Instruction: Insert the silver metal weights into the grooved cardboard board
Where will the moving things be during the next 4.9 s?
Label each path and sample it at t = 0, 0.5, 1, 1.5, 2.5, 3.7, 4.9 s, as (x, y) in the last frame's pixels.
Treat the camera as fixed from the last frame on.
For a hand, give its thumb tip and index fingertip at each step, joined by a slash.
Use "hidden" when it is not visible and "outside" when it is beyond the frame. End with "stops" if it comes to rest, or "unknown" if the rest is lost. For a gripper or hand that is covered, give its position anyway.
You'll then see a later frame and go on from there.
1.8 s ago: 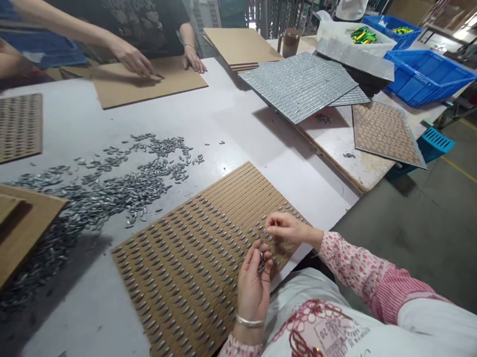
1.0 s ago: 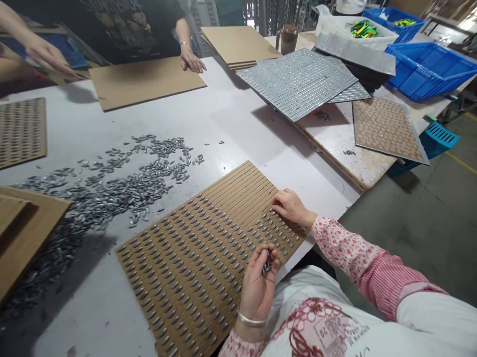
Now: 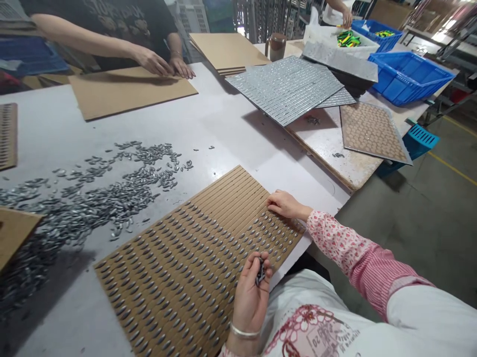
handful of silver metal weights: (260, 271) (261, 267) (258, 274) (258, 273) (255, 285) (241, 286) (244, 288)
left hand: (260, 260)/(258, 256) (260, 254)/(257, 253) (257, 255)/(262, 251) (258, 256)/(263, 253) (254, 263)/(265, 268) (238, 268)/(241, 262) (240, 268)/(241, 265)
right hand: (269, 207)/(268, 208) (264, 249)/(262, 246) (276, 201)/(275, 200) (274, 200)/(274, 201) (259, 263)/(259, 267) (240, 254)/(240, 253) (239, 230)/(241, 230)

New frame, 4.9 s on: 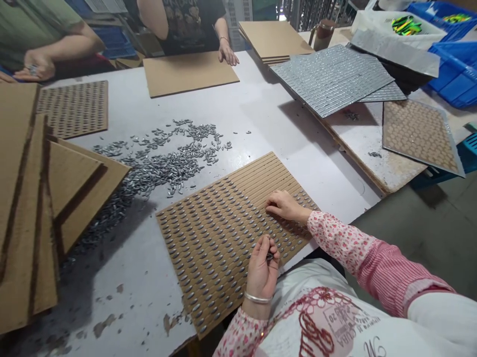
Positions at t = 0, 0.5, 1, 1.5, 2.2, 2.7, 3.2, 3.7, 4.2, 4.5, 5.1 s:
handful of silver metal weights: (270, 256) (271, 249) (272, 248) (274, 249) (275, 247) (278, 246) (276, 243) (277, 247) (278, 246) stops
left hand: (268, 238)/(268, 237) (268, 236)/(268, 236) (271, 238)/(271, 233) (272, 237)/(272, 233) (273, 236)/(276, 232) (276, 234)/(276, 230) (274, 234)/(274, 226) (276, 235)/(277, 233) (277, 232)/(276, 230) (277, 232)/(278, 226) (279, 233)/(279, 231)
right hand: (266, 209)/(268, 209) (266, 216)/(267, 215) (275, 204)/(274, 204) (273, 207)/(274, 207) (280, 198)/(282, 199) (278, 210)/(281, 211) (285, 205)/(283, 205) (287, 195)/(286, 196) (284, 225)/(281, 220) (283, 212)/(284, 214) (292, 189)/(295, 189)

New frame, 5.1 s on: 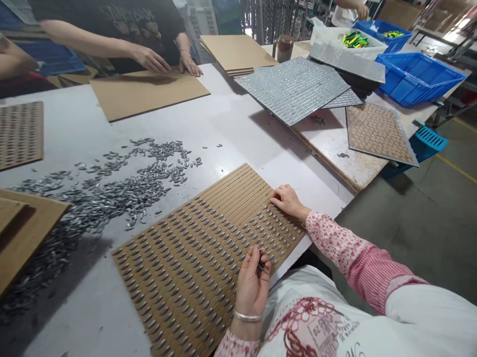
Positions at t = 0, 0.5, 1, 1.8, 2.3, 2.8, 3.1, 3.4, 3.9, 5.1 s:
handful of silver metal weights: (261, 264) (261, 263) (258, 265) (253, 269) (244, 267) (247, 270) (245, 276) (247, 271) (251, 270) (254, 270)
left hand: (258, 251)/(258, 248) (257, 251)/(254, 248) (256, 250)/(260, 246) (251, 250)/(252, 250) (239, 254)/(242, 249) (245, 261)/(244, 252) (243, 259)/(241, 255) (242, 256)/(243, 256) (249, 259)/(248, 254) (250, 257)/(251, 253)
right hand: (271, 200)/(274, 199) (261, 246)/(261, 242) (277, 194)/(277, 196) (252, 251)/(252, 247) (238, 247)/(239, 245) (241, 225)/(241, 225) (239, 229)/(241, 229) (243, 257)/(243, 254) (249, 217)/(249, 218) (254, 217)/(254, 217)

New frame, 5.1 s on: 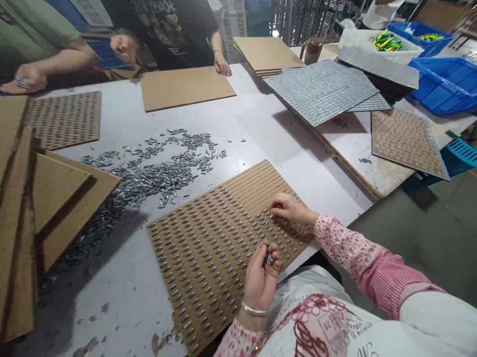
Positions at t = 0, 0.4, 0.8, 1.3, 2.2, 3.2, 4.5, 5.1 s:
handful of silver metal weights: (269, 259) (272, 259) (270, 258) (272, 259) (269, 260) (273, 249) (271, 247) (275, 251)
left hand: (266, 247)/(267, 243) (269, 251)/(269, 245) (268, 250)/(269, 244) (270, 249)/(271, 243) (268, 244)/(267, 243) (272, 241)/(274, 234) (270, 240)/(272, 231) (274, 240)/(273, 236)
right hand: (271, 210)/(271, 210) (266, 224)/(268, 222) (272, 206)/(272, 208) (273, 204)/(271, 205) (274, 207)/(276, 205) (277, 201)/(277, 201) (281, 209)/(279, 207) (282, 195)/(286, 195)

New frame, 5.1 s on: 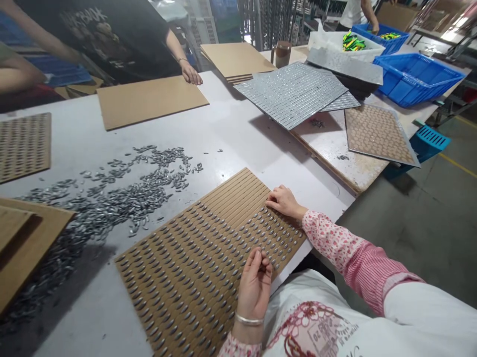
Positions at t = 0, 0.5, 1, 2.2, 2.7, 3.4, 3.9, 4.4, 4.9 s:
handful of silver metal weights: (262, 266) (261, 266) (262, 259) (254, 268) (252, 270) (248, 272) (249, 264) (251, 258) hidden
left hand: (260, 254)/(259, 250) (259, 252)/(258, 248) (261, 256)/(260, 244) (251, 253)/(252, 249) (249, 261)/(249, 254) (245, 257)/(241, 256) (249, 262)/(246, 253) (251, 260)/(249, 252) (247, 256)/(244, 247)
right hand: (266, 203)/(270, 203) (264, 210)/(266, 208) (270, 203)/(267, 204) (254, 253)/(252, 249) (237, 226)/(241, 225) (243, 257)/(246, 254) (247, 213)/(247, 215) (245, 219)/(247, 218) (247, 256)/(247, 255)

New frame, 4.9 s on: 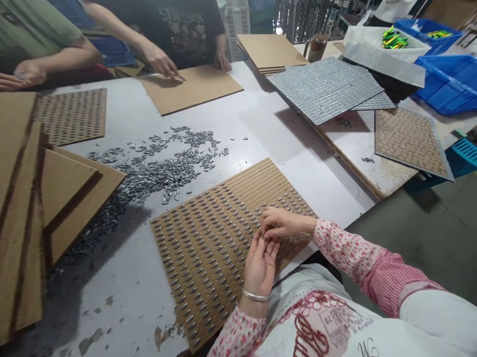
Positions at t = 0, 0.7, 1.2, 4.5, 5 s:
second handful of silver metal weights: hidden hidden hidden (258, 272) (274, 269)
left hand: (263, 238)/(262, 229) (264, 238)/(263, 233) (257, 211)/(257, 210) (260, 257)/(262, 261) (270, 250)/(274, 252)
right hand: (264, 237)/(264, 236) (269, 199)/(271, 197) (274, 192)/(274, 193) unknown

